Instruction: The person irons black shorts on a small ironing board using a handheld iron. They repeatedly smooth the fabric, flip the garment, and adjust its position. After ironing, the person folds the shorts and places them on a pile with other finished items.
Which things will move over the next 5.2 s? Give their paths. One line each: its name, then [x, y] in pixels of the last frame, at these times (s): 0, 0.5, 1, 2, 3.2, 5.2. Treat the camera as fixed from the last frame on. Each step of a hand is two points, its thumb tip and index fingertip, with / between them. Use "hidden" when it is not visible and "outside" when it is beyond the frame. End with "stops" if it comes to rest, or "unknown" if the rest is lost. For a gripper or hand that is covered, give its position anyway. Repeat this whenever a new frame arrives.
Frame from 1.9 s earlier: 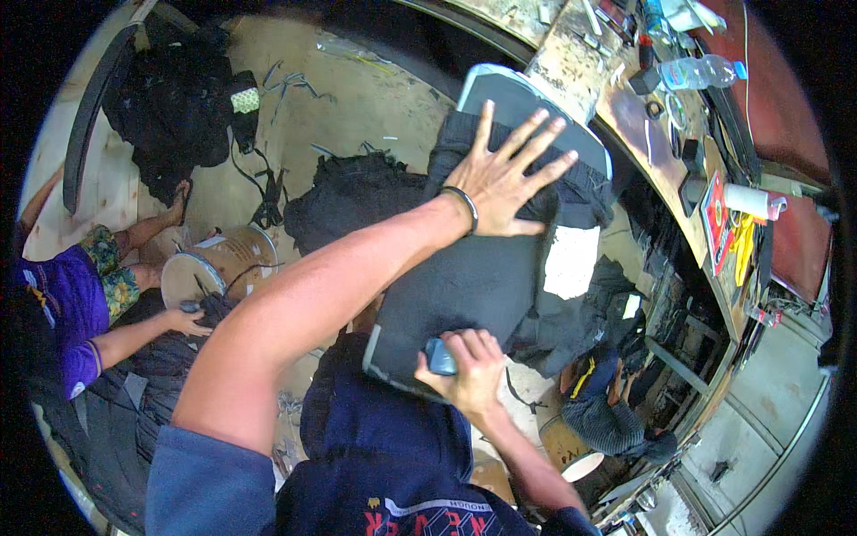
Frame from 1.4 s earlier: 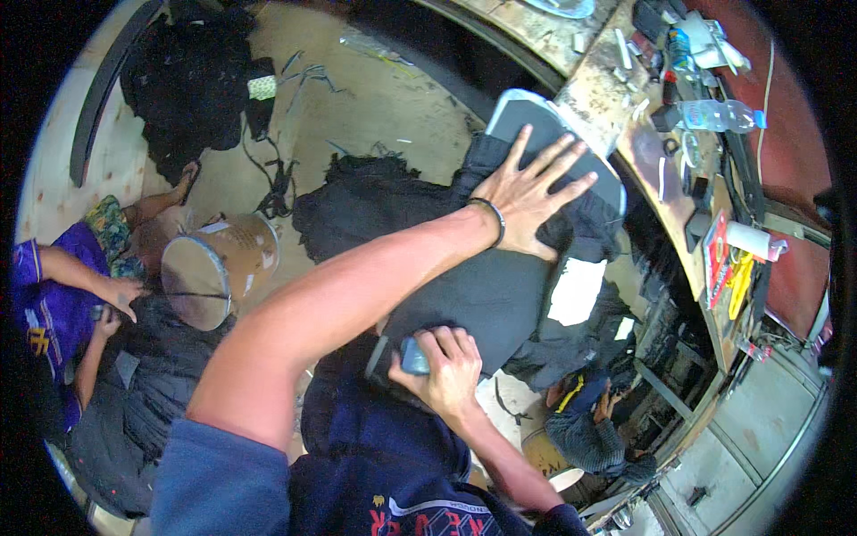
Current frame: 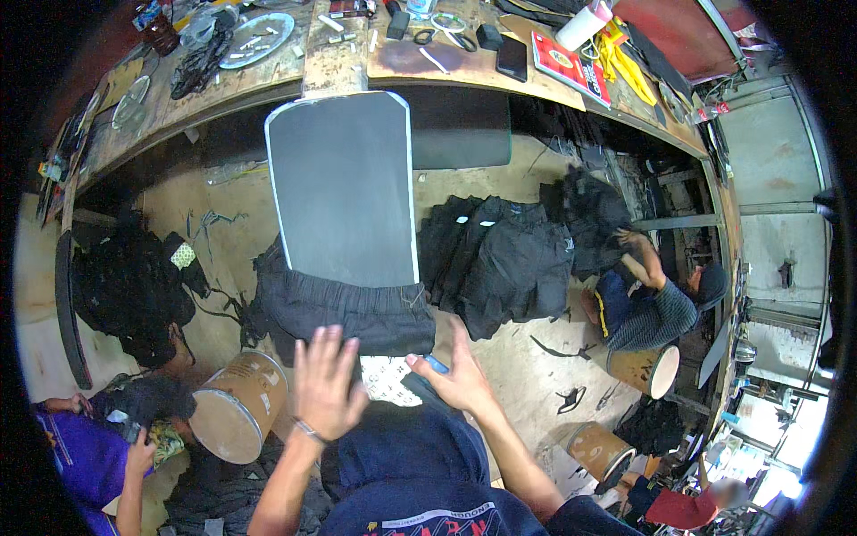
blue handheld iron: [430, 367] [429, 371] [334, 306] [359, 328] [365, 298] [345, 242]
black shorts with patterned pocket: [359, 335] [320, 323] [346, 248] [364, 259] [376, 290] [389, 230]
left hand: [339, 367]/[317, 325] [383, 333]/[373, 257] [393, 221]/[404, 137] [397, 200]/[406, 130] [339, 310]/[292, 288] [365, 191]/[318, 119]
right hand: [408, 357]/[440, 334] [414, 320]/[423, 328] [328, 303]/[350, 266] [344, 321]/[350, 288] [332, 314]/[354, 261] [341, 295]/[346, 265]

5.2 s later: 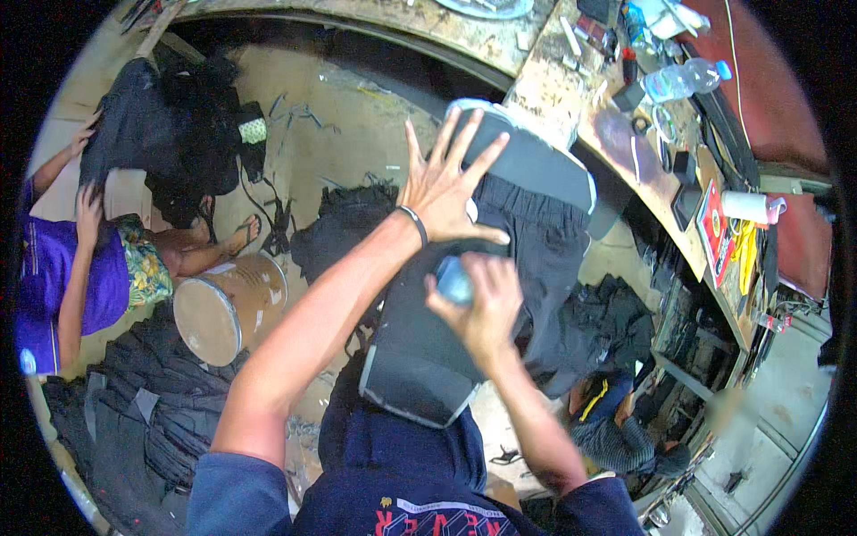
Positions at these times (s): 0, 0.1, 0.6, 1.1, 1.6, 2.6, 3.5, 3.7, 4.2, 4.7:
blue handheld iron: [454, 281] [428, 363] [436, 284] [495, 342] [526, 453] hidden hidden [461, 445] [481, 406] [349, 412]
black shorts with patterned pocket: [489, 275] [478, 282] [484, 272] [449, 290] [531, 415] [559, 351] stops
black shorts with patterned pocket: hidden hidden hidden hidden hidden hidden [398, 420] [402, 418] [415, 344] [423, 356]
left hand: [502, 243]/[507, 137] [501, 240]/[504, 138] [508, 231]/[511, 136] [399, 299]/[390, 256] [487, 415]/[485, 366] [419, 332]/[427, 321] [377, 461]/[368, 450] [357, 400]/[329, 389] [449, 380]/[457, 331] [365, 285]/[367, 251]
right hand: [419, 328]/[444, 309] [409, 352]/[433, 328] [422, 293]/[452, 286] [508, 310]/[496, 304] [555, 440]/[561, 433] [425, 432]/[440, 430] [419, 446]/[424, 417] [449, 443]/[456, 423] [480, 378]/[492, 361] [335, 418]/[344, 363]

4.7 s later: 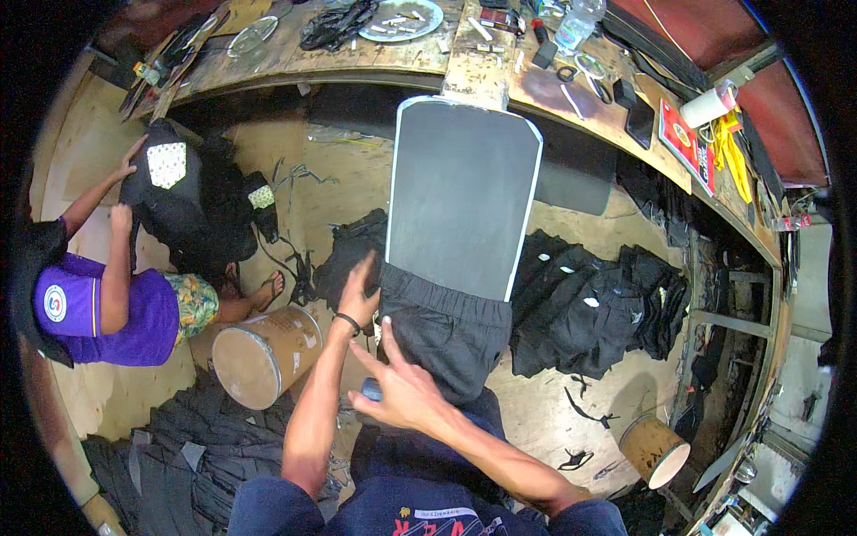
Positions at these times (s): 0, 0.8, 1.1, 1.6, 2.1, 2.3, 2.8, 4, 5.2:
blue handheld iron: [372, 391] [481, 385] [525, 240] [491, 296] [489, 287] [498, 279] [449, 345] [453, 264] [497, 304]
black shorts with patterned pocket: [439, 332] [428, 350] [435, 241] [440, 227] [441, 243] [431, 261] [438, 268] [439, 253] [444, 308]
left hand: [377, 284]/[373, 254] [434, 380]/[425, 330] [485, 241]/[470, 168] [495, 252]/[504, 216] [462, 245]/[448, 230] [471, 216]/[466, 202] [500, 227]/[484, 177] [503, 209]/[479, 173] [461, 317]/[384, 281]
right hand: [359, 397]/[362, 344] [467, 373]/[512, 335] [540, 204]/[528, 218] [503, 267]/[521, 266] [490, 267]/[506, 263] [499, 247]/[509, 246] [430, 350]/[446, 319] [428, 306]/[442, 277] [460, 313]/[503, 276]

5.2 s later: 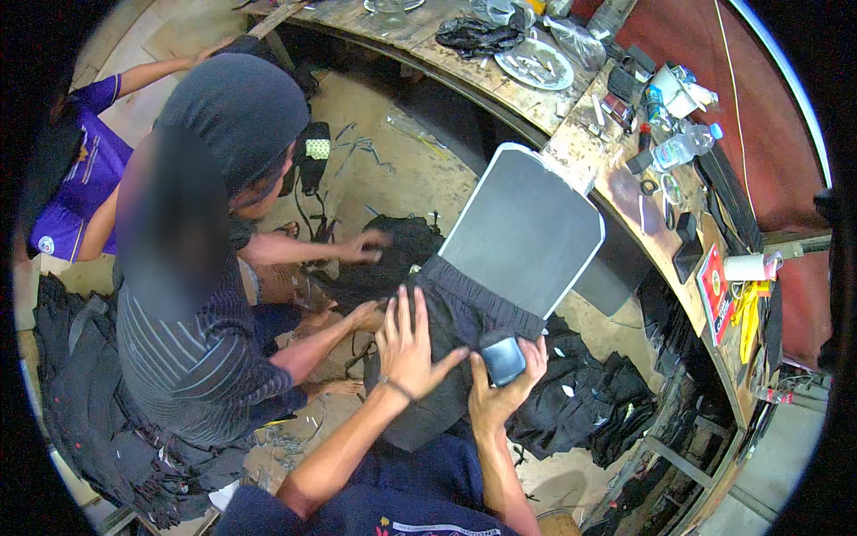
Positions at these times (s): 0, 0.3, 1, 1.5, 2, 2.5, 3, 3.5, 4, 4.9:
blue handheld iron: [502, 360] [576, 213] [532, 278] [462, 352] [448, 312] [475, 286] [475, 306] [529, 355] [418, 440] [473, 294]
black shorts with patterned pocket: [453, 342] [491, 282] [514, 276] [513, 276] [511, 276] [521, 267] [517, 279] [504, 282] [391, 350] [461, 272]
left hand: [460, 355]/[410, 292] [517, 234]/[459, 187] [547, 245]/[535, 157] unknown
right hand: [464, 353]/[519, 340] [549, 209]/[593, 202] [504, 293]/[533, 282] [451, 338]/[476, 323] [434, 313]/[459, 298] [448, 296]/[474, 278] [455, 307]/[481, 294] [535, 327]/[542, 342] [403, 428]/[454, 412] [446, 297]/[479, 296]

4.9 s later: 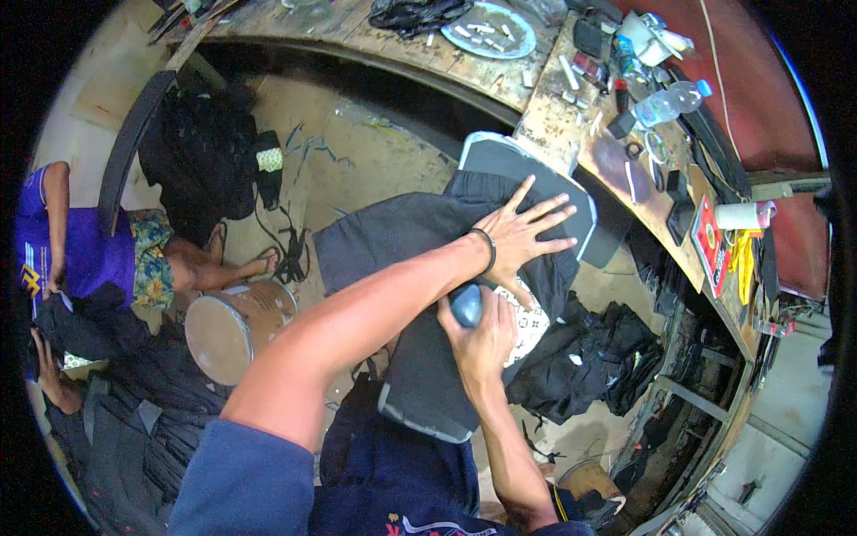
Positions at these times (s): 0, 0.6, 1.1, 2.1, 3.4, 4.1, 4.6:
blue handheld iron: [466, 306] [413, 403] [439, 397] [345, 326] [546, 230] [446, 351] [442, 358]
black shorts with patterned pocket: [449, 281] [452, 303] [467, 308] [461, 366] [504, 310] [505, 294] [503, 287]
left hand: [525, 309]/[575, 242] [526, 302]/[571, 242] [527, 298]/[567, 239] [373, 376]/[371, 364] [499, 273]/[482, 280] [503, 276]/[503, 221] [517, 256]/[497, 153]
right hand: [439, 314]/[473, 307] [401, 383]/[423, 365] [422, 391]/[446, 376] [334, 341]/[361, 305] [526, 226]/[571, 224] [439, 349]/[464, 321] [421, 373]/[438, 349]

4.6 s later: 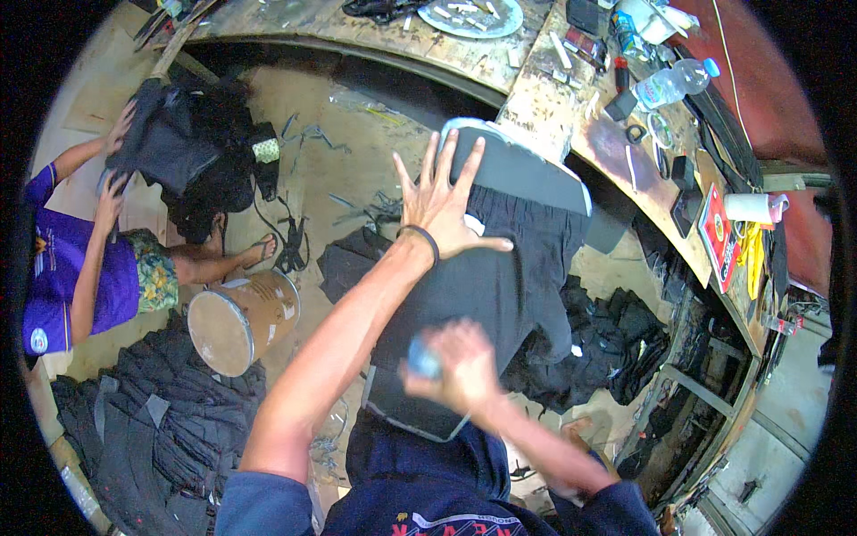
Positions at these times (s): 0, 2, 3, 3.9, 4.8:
blue handheld iron: [424, 356] [492, 510] hidden hidden [528, 381]
black shorts with patterned pocket: [482, 288] [499, 499] hidden [566, 399] [566, 399]
black shorts with white logo: hidden hidden [376, 270] [405, 428] [453, 274]
left hand: [504, 249]/[479, 139] [449, 486]/[464, 456] [398, 298]/[405, 291] [380, 428]/[366, 408] [542, 278]/[561, 222]
right hand: [404, 371]/[420, 348] [509, 491]/[506, 484] [471, 460]/[484, 453] [432, 447]/[450, 428] [518, 335]/[523, 330]

